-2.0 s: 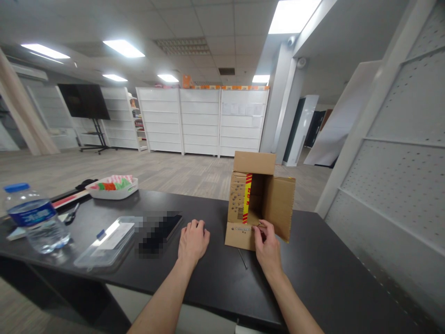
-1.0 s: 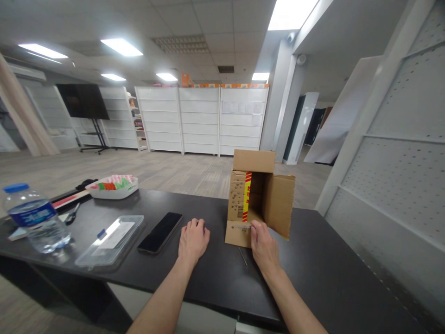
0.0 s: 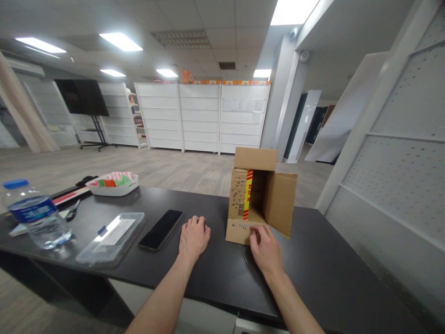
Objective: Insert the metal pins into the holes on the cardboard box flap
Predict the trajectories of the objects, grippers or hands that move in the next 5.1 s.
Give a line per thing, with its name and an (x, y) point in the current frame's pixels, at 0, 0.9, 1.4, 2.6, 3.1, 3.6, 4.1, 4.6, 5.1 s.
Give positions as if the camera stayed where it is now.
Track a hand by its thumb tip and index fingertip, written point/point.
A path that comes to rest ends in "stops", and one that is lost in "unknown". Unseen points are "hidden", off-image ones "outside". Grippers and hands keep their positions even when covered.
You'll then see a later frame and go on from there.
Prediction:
thin metal pin: (245, 256) (242, 251) (246, 246) (252, 236) (261, 230) (262, 226) (255, 227) stops
right hand: (255, 233)/(251, 229) (244, 254)/(235, 249) (247, 247)/(245, 247) (254, 239)/(253, 242) (262, 231)/(261, 231) (264, 228)/(262, 227) (256, 229)/(253, 227) (259, 228)/(255, 226) (258, 230)/(257, 230)

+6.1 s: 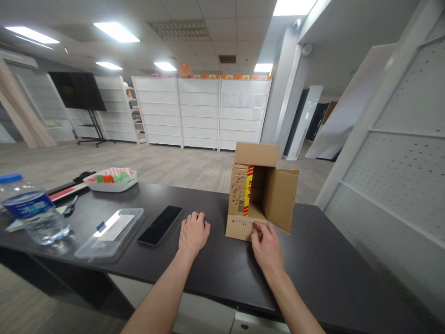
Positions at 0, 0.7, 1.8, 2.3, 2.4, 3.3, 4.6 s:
right hand: (256, 230)/(253, 224) (256, 231)/(253, 223) (254, 232)/(250, 224) (251, 234)/(247, 223) (251, 234)/(246, 223) (248, 236)/(243, 223) (239, 236)/(237, 223)

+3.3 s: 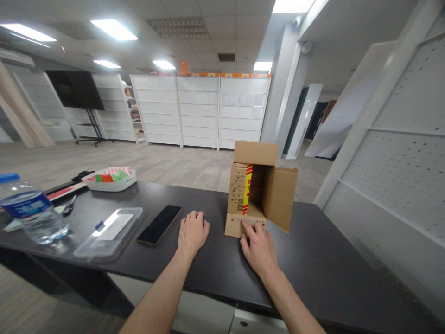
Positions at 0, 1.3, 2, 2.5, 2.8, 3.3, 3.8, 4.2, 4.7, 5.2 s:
thin metal pin: hidden (234, 221) (234, 220) (234, 219) (233, 218) (229, 241) (230, 242) (231, 241) (229, 245) (229, 245)
right hand: (247, 235)/(242, 221) (238, 234)/(236, 221) (238, 224)/(236, 222) (237, 221)/(237, 220) (237, 221)/(235, 220) (234, 244)/(230, 247) (231, 254)/(227, 257) (231, 253)/(227, 257) (239, 238)/(235, 239) (240, 222)/(238, 219)

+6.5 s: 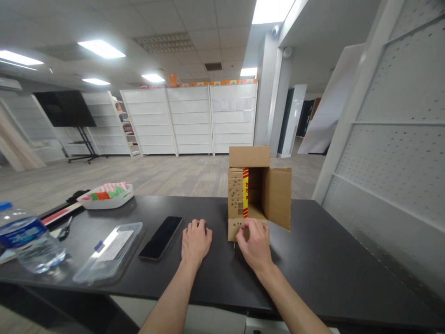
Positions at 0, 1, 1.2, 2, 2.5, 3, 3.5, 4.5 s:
thin metal pin: (242, 226) (236, 250) stops
right hand: (244, 230)/(242, 231) (243, 258)/(238, 261) (243, 259)/(238, 262) (241, 261)/(238, 264) (240, 264)/(237, 266) (240, 261)/(236, 264) (242, 253)/(239, 253) (238, 256)/(230, 251)

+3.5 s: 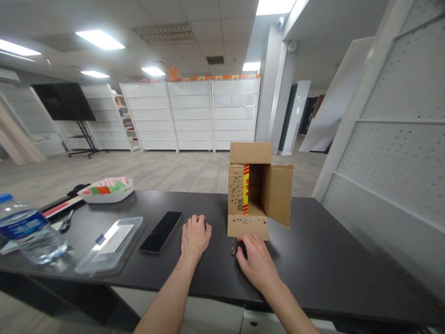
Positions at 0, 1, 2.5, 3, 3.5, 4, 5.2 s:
thin metal pin: hidden hidden (242, 219) (241, 220) (238, 222) (241, 249) (236, 248)
right hand: (241, 248)/(238, 248) (237, 251)/(229, 246) (244, 224)/(242, 220) (243, 224)/(242, 221) (241, 224)/(241, 223) (244, 251)/(243, 253) (242, 256)/(238, 258)

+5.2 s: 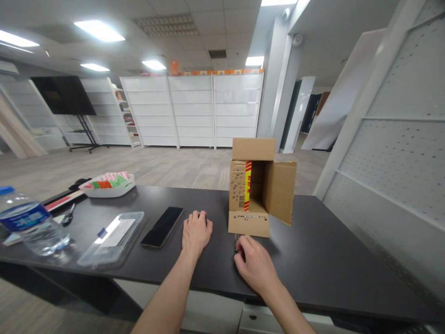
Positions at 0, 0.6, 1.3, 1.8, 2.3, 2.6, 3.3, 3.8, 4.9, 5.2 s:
thin metal pin: hidden hidden hidden (246, 217) (244, 217) (244, 216) (244, 218) (243, 247) (240, 243) (240, 243)
right hand: (243, 252)/(239, 254) (244, 253)/(239, 253) (248, 234)/(244, 231) (247, 222)/(245, 218) (246, 219)/(246, 218) (246, 217)/(246, 219) (245, 221)/(243, 220) (248, 251)/(243, 254) (245, 252)/(241, 252) (244, 250)/(241, 250)

